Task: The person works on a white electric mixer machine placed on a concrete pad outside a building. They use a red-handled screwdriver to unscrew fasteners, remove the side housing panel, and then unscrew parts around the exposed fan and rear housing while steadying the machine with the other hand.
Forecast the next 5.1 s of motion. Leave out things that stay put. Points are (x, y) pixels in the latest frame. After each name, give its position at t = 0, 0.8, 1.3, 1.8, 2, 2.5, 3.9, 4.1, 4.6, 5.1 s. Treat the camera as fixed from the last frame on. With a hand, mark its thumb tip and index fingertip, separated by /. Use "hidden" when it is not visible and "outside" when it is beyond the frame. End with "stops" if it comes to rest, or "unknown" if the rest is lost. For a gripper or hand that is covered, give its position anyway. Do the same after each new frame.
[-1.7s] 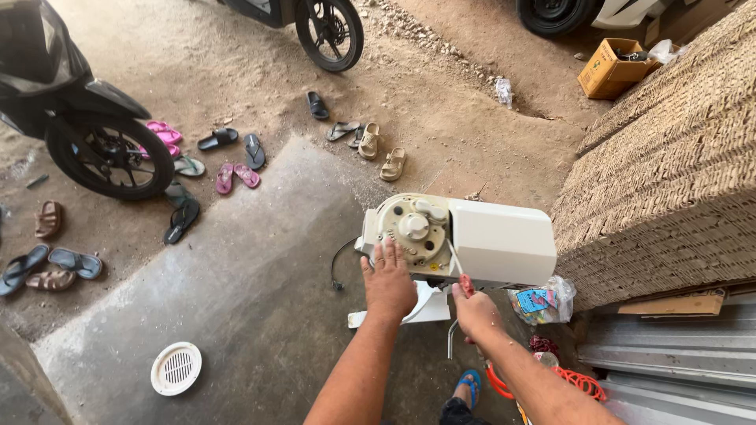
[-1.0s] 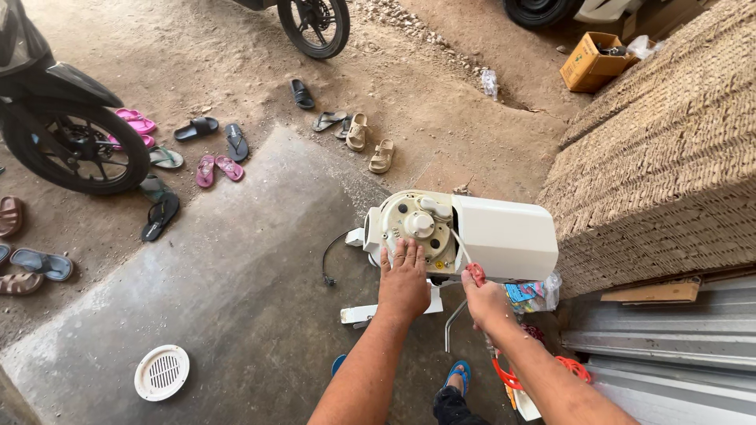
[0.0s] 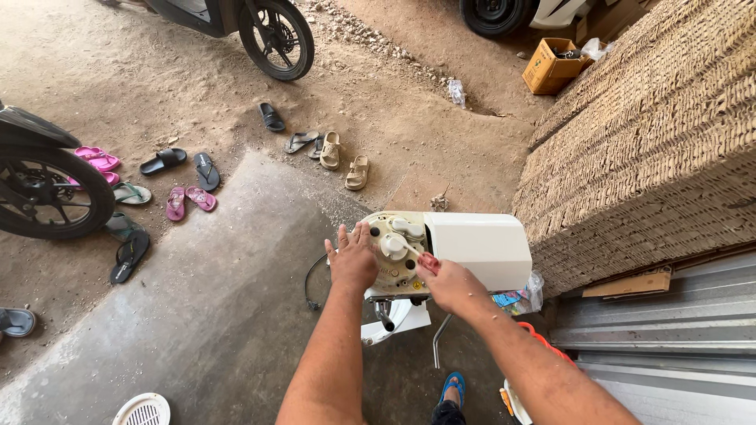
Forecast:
red-handled air blow gun: (428, 262) (445, 324) (466, 350) (470, 344) (481, 330) (448, 325) (419, 311) (425, 312) (431, 303) (433, 291)
orange coiled air hose: (537, 339) (533, 383) (546, 375) (566, 383) (568, 382) (548, 382) (472, 390) (467, 401) (519, 378) (524, 366)
left hand: (375, 244)/(364, 219) (407, 267)/(382, 231) (394, 244)/(400, 237) (392, 266)/(394, 268) (384, 272)/(387, 270) (426, 313)/(422, 305) (422, 329)/(409, 345) (430, 334)/(422, 350) (447, 345)/(443, 337) (423, 334)/(408, 329)
right hand: (418, 268)/(433, 274) (435, 323)/(443, 340) (454, 353)/(457, 373) (457, 349)/(457, 342) (468, 335)/(469, 332) (437, 324)/(447, 336) (425, 309)/(419, 333) (421, 310)/(410, 331) (431, 293)/(420, 316) (435, 289)/(424, 309)

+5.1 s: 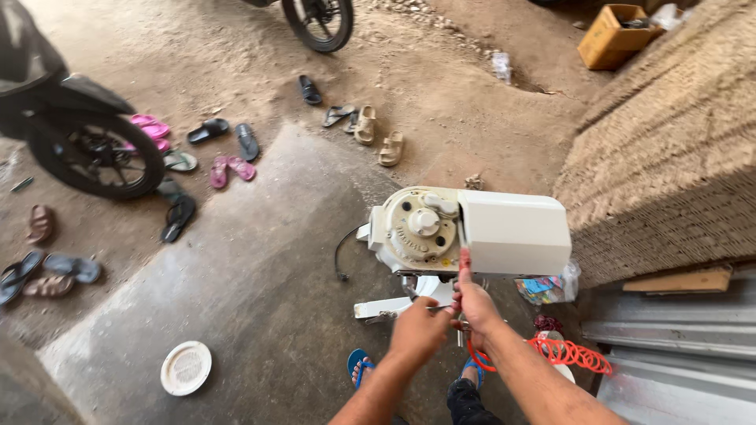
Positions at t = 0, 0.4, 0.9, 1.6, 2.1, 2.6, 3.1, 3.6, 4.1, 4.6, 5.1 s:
white electric stand mixer: (468, 238) (468, 238) (468, 238) (468, 238) (472, 237) (493, 240) (505, 236) (503, 233) (501, 234) (504, 233) (507, 231)
red-handled air blow gun: (463, 269) (457, 265) (459, 276) (616, 314) (579, 288) (557, 295) (543, 294) (535, 278) (541, 304) (521, 297) (513, 296)
orange coiled air hose: (553, 352) (555, 354) (566, 360) (646, 406) (656, 358) (663, 322) (646, 308) (642, 312) (646, 319) (631, 324) (622, 324)
left hand: (450, 311)/(435, 304) (403, 297)/(400, 291) (373, 286)/(370, 281) (316, 280)/(302, 278) (397, 237)/(376, 224) (508, 212)/(485, 201) (504, 206)/(479, 208) stops
right hand: (465, 267)/(452, 286) (455, 265)/(452, 284) (461, 281)/(459, 299) (627, 317)/(597, 336) (578, 276)/(577, 313) (566, 294)/(565, 323) (551, 299)/(558, 313) (538, 284)/(545, 288) (554, 305)/(548, 322) (525, 291)/(528, 321) (517, 290)/(519, 320)

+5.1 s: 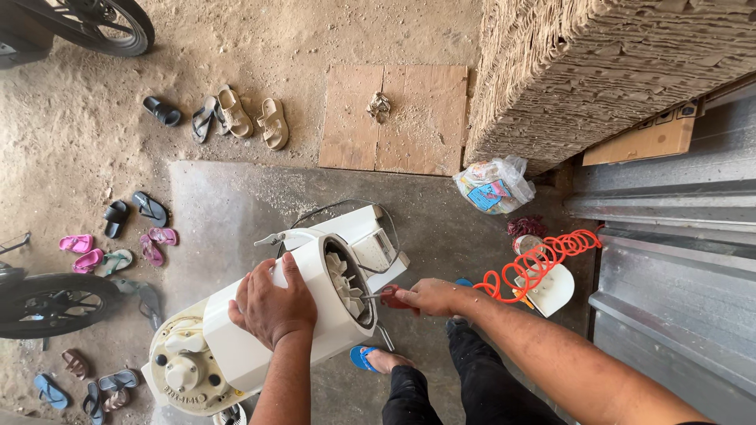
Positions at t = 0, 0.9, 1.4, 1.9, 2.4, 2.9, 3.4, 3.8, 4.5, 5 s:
red-handled air blow gun: (396, 296) (397, 284) (404, 274) (392, 266) (377, 255) (361, 252) (381, 259) (392, 275) (409, 286) (410, 285)
orange coiled air hose: (534, 264) (535, 253) (539, 247) (530, 248) (523, 244) (518, 243) (523, 245) (530, 255) (534, 260) (541, 262)
right hand: (392, 294)/(416, 315) (393, 277)/(415, 303) (402, 266)/(418, 293) (385, 259)/(398, 285) (382, 248)/(385, 276) (362, 247)/(380, 272) (381, 257)/(400, 277) (395, 272)/(410, 296) (414, 292)/(426, 299) (415, 295)/(437, 298)

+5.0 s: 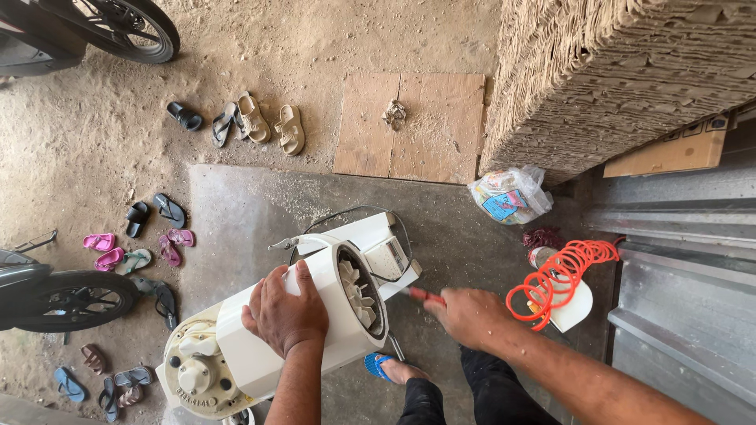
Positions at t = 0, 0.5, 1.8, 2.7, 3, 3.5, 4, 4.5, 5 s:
white electric stand mixer: (281, 326) (281, 327) (281, 325) (281, 325) (280, 324) (284, 323) (287, 296) stops
red-handled air blow gun: (423, 295) (421, 297) (437, 327) (412, 282) (402, 259) (448, 272) (461, 277) (510, 317) (472, 227)
orange coiled air hose: (560, 276) (557, 277) (572, 288) (557, 279) (555, 262) (571, 284) (570, 297) (565, 274) (542, 223)
left hand: (303, 265)/(287, 271) (303, 262)/(288, 269) (302, 263)/(287, 270) (300, 262)/(286, 269) (299, 260)/(288, 267) (310, 256)/(290, 257) (377, 342)/(349, 338) (419, 302)/(405, 296) (400, 313)/(389, 306)
right hand: (428, 306)/(451, 309) (423, 306)/(444, 309) (447, 327)/(465, 352) (419, 285)/(428, 308) (406, 264)/(421, 273) (451, 286)/(464, 293) (462, 302)/(474, 299) (501, 329)/(525, 321) (472, 240)/(489, 231)

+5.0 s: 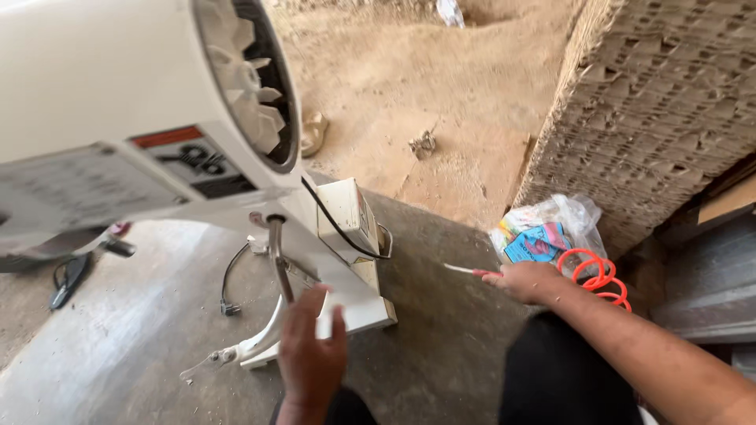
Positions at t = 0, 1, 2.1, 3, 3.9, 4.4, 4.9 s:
white electric stand mixer: (189, 153) (167, 156) (170, 148) (141, 143) (184, 145) (177, 162) (183, 182)
red-handled air blow gun: (486, 274) (416, 351) (450, 257) (448, 287) (427, 290) stops
orange coiled air hose: (594, 279) (599, 309) (581, 297) (566, 308) hidden hidden hidden
left hand: (336, 310)/(322, 288) (10, 33)/outside outside (259, 147)/(67, 102) (72, 91)/outside outside unknown
right hand: (482, 280)/(509, 282) (421, 357)/(446, 346) (444, 271)/(461, 261) (425, 287)/(435, 272) outside/(247, 1) (235, 3)/(214, 21) (178, 34)/(192, 70)

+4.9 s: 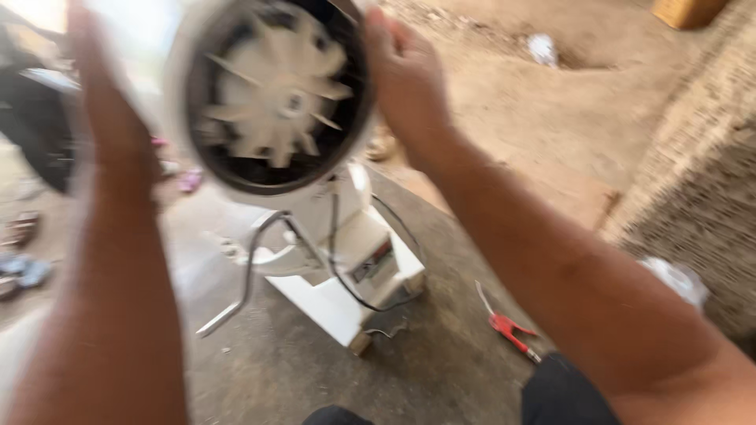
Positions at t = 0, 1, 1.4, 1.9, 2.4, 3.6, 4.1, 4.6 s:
white electric stand mixer: (301, 159) (305, 171) (311, 168) (314, 169) (310, 168) (283, 169) (286, 168) (292, 168)
red-handled air blow gun: (507, 329) (507, 329) (507, 329) (514, 323) (531, 299) (460, 146) (425, 159) (393, 121)
orange coiled air hose: hidden hidden hidden hidden hidden (613, 315) (603, 299) (633, 341)
right hand: (373, 16)/(362, 53) (409, 204)/(392, 165) (520, 337)/(520, 315) (513, 331)/(512, 315) (507, 307)/(513, 310) (440, 155)/(461, 165) (410, 152)/(440, 175) (367, 113)/(429, 164)

